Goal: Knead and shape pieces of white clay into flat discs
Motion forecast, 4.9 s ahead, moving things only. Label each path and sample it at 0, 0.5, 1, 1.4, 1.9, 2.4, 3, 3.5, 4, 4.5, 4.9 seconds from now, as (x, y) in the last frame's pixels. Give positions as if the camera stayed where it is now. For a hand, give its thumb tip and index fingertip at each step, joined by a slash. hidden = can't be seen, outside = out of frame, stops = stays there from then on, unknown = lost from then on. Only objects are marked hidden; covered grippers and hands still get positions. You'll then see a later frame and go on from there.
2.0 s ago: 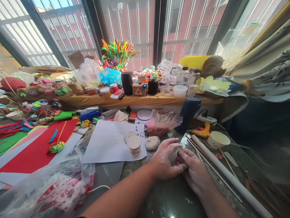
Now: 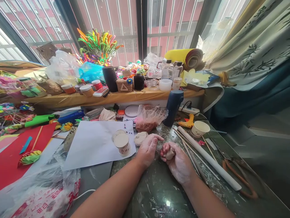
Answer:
small lump of white clay: (169, 154) (168, 150) (170, 156) (169, 151) (167, 145) (160, 148) (173, 156) hidden hidden hidden (176, 161)
left hand: (156, 138)/(163, 141) (168, 150)/(168, 141) (175, 162)/(176, 151) (172, 167)/(175, 163) (164, 148)/(167, 138) (167, 151)/(168, 148) (180, 168)/(177, 146) (173, 159)/(173, 148) (164, 141)/(156, 154) (177, 165)/(180, 154) (160, 143)/(160, 138)
right hand: (170, 141)/(167, 149) (167, 142)/(164, 145) (172, 141)/(168, 153) (172, 144)/(174, 155) (179, 137)/(165, 137) (170, 142)/(157, 141) (173, 140)/(171, 150) (174, 141)/(168, 150) (168, 142)/(161, 144) (178, 137)/(172, 139) (171, 142)/(176, 158)

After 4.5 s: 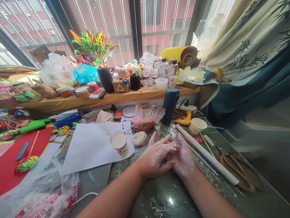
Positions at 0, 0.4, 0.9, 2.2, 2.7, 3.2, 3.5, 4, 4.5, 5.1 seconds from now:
small lump of white clay: hidden (174, 159) hidden hidden (161, 144) (160, 143) (172, 148) (171, 154) (163, 141) (167, 146)
left hand: (175, 164)/(178, 153) (158, 143)/(158, 137) (160, 142)/(158, 146) (141, 128)/(157, 131) (161, 140)/(165, 147) (168, 150)/(162, 133) (160, 141)/(160, 132) (156, 136)/(158, 134) (168, 150)/(167, 139) (163, 147)/(163, 134)
right hand: (175, 135)/(170, 138) (168, 141)/(174, 157) (170, 136)/(152, 139) unknown

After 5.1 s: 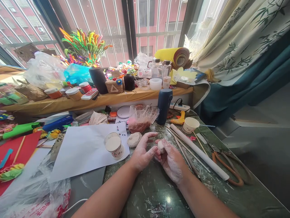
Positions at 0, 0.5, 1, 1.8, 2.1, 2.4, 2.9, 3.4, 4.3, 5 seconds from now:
small lump of white clay: (161, 147) (158, 146) hidden hidden hidden hidden hidden hidden (165, 153) hidden
left hand: (158, 148)/(157, 135) (164, 154)/(159, 138) (159, 149)/(160, 139) (163, 154)/(164, 150) (151, 138)/(150, 152) (163, 151)/(163, 153) (158, 150)/(160, 143) (149, 136)/(148, 150) (154, 144)/(156, 144) (157, 147)/(156, 151)
right hand: (163, 140)/(156, 143) (164, 138)/(158, 144) (165, 138)/(166, 150) (164, 142)/(150, 143) (158, 143)/(147, 143) (160, 141)/(152, 144) (164, 140)/(164, 153) (163, 141)/(149, 143) (168, 139)/(166, 144) (164, 139)/(147, 138)

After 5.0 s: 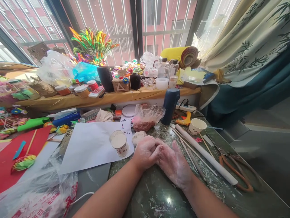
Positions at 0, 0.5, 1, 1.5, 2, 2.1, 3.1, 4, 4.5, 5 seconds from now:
small lump of white clay: hidden hidden (178, 162) (174, 156) (171, 151) (171, 150) hidden (166, 151) stops
left hand: (162, 146)/(161, 150) (170, 155)/(170, 150) (156, 140)/(159, 137) (153, 137)/(156, 149) (175, 167)/(173, 153) (177, 172)/(177, 149) (160, 145)/(157, 140) (152, 134)/(157, 136) (155, 136)/(159, 139) (156, 136)/(160, 139)
right hand: (170, 139)/(152, 137) (167, 139)/(158, 140) (179, 136)/(178, 152) (167, 138)/(153, 139) (172, 137)/(164, 139) (175, 136)/(169, 139) (164, 143)/(156, 140) (173, 158)/(169, 146) (163, 153)/(156, 150) unknown

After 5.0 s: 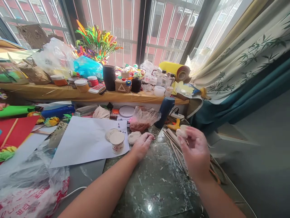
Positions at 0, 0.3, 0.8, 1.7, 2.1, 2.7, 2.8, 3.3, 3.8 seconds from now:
small lump of white clay: (160, 150) (161, 150) (161, 158) (162, 176) (165, 176) (169, 176) (162, 178) (167, 180) hidden

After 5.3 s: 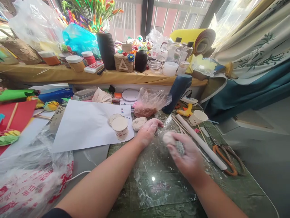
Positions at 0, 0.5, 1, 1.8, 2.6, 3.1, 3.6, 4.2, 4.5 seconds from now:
small lump of white clay: (169, 139) (163, 140) (161, 145) (184, 136) (174, 136) (162, 143) (209, 132) (165, 143) (213, 134)
right hand: (167, 149)/(165, 139) (167, 145)/(164, 136) (168, 149)/(166, 141) (178, 145)/(181, 134) (176, 139)/(176, 130) (165, 148)/(167, 133) (193, 141)/(206, 128) (164, 146)/(167, 136) (201, 141)/(210, 126)

